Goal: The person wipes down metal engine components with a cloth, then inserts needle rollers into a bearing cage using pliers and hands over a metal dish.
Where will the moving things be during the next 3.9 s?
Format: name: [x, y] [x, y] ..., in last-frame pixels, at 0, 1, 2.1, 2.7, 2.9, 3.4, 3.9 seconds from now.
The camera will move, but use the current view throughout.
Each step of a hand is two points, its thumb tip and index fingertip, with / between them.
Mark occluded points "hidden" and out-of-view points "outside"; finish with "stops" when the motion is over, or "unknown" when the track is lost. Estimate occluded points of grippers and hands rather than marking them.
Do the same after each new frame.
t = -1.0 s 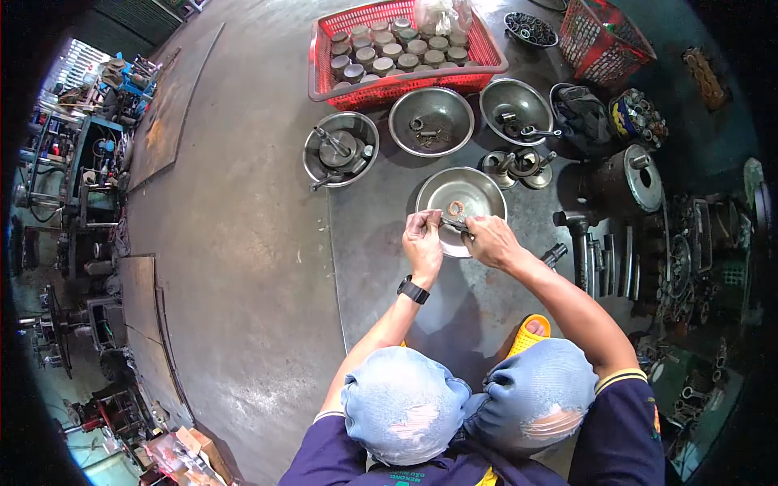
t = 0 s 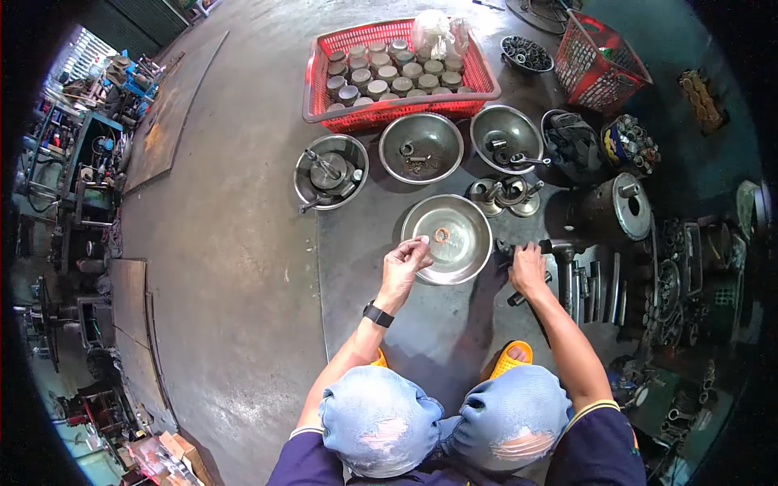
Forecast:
shallow steel dish: [446, 239] [446, 239] [630, 121] [634, 145] [629, 145] [639, 143] [639, 143]
copper bearing cage ring: [441, 234] hidden [493, 186] [499, 216] [500, 226] [502, 244] hidden
short steel cylindrical pin: [628, 191] [628, 191] [628, 191] [628, 191] [628, 191] [633, 189] [557, 201]
left hand: [424, 245]/[427, 243] [417, 184]/[414, 180] [507, 157]/[506, 185] [521, 224]/[520, 227] [518, 220]/[517, 223] [519, 221]/[515, 233] [500, 235]/[493, 239]
right hand: [516, 266]/[520, 254] [446, 239]/[447, 228] [666, 172]/[658, 170] [646, 178]/[646, 174] [641, 178]/[638, 177] [641, 188]/[649, 172] [569, 210]/[563, 187]

